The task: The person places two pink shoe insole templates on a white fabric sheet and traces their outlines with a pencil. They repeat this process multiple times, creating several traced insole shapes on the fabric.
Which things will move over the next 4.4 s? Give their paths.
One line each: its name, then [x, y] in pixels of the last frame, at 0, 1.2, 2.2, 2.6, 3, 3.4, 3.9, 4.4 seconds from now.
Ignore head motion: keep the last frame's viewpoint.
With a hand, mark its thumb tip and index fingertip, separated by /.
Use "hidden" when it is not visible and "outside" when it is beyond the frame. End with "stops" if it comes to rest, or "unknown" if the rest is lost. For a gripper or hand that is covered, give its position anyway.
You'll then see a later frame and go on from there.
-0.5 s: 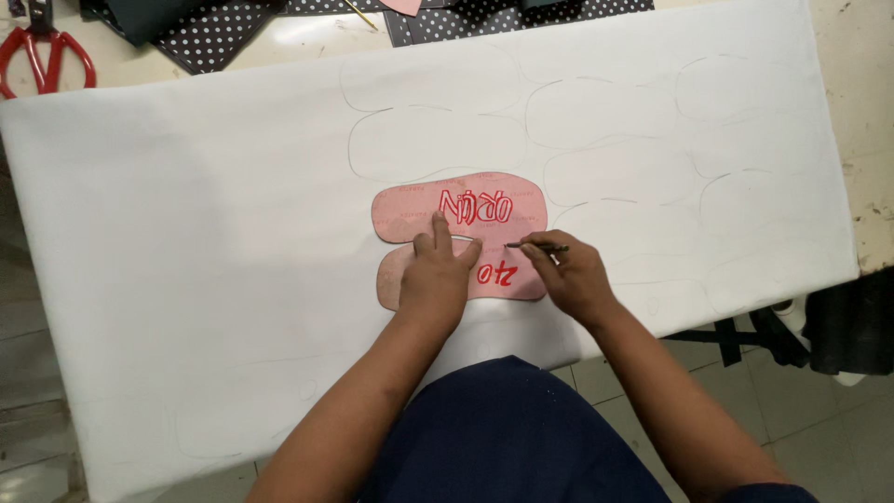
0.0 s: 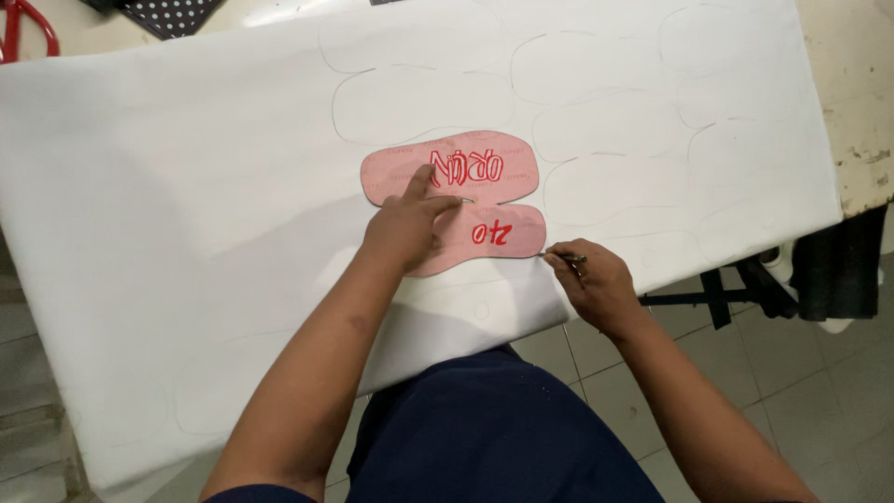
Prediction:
pink joined pair of insole templates: [454, 203] [454, 203] [454, 203] [454, 203] [454, 203] [454, 203] [454, 203] [543, 186]
black pencil: [563, 257] [383, 246] [385, 118] [474, 162] [496, 179] [453, 187] [573, 221] [633, 233]
left hand: [431, 244]/[458, 204] [486, 241]/[472, 207] [458, 252]/[442, 211] [459, 257]/[446, 236] [458, 252]/[441, 216] [449, 250]/[437, 211] [434, 263]/[436, 226] [296, 311]/[271, 286]
right hand: [547, 257]/[550, 253] [376, 254]/[385, 254] [369, 124]/[380, 124] [462, 161]/[466, 164] [479, 180]/[484, 181] [447, 186]/[449, 182] [557, 224]/[548, 220] [609, 223]/[602, 226]

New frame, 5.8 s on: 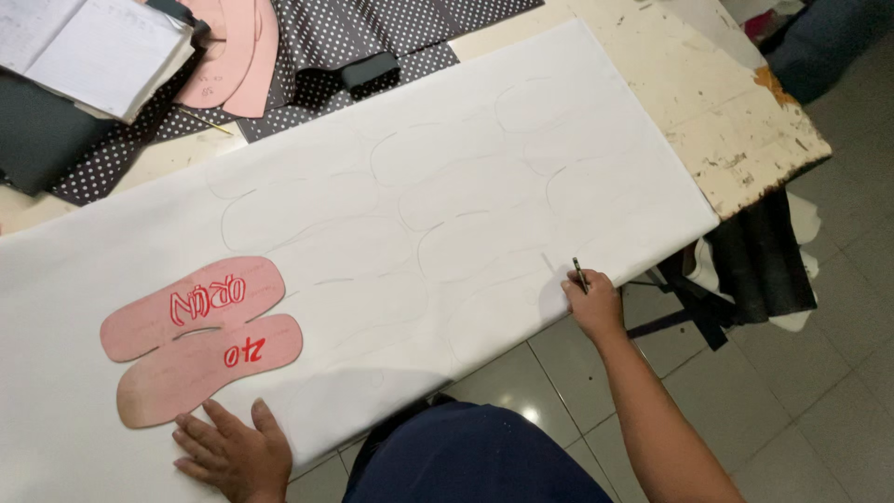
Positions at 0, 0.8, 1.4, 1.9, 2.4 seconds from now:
black pencil: [581, 278] [678, 151] [674, 162] [698, 136] hidden
white fabric sheet: [314, 279] [314, 279] [314, 279] [349, 269] [465, 221]
left hand: [261, 404]/[203, 401] [371, 358]/[320, 360] [376, 345]/[318, 350] [387, 343]/[331, 345] [493, 310]/[454, 288]
right hand: [563, 280]/[571, 274] [650, 168]/[676, 152] [654, 179]/[673, 168] [689, 144]/[697, 148] [713, 108]/[726, 95]

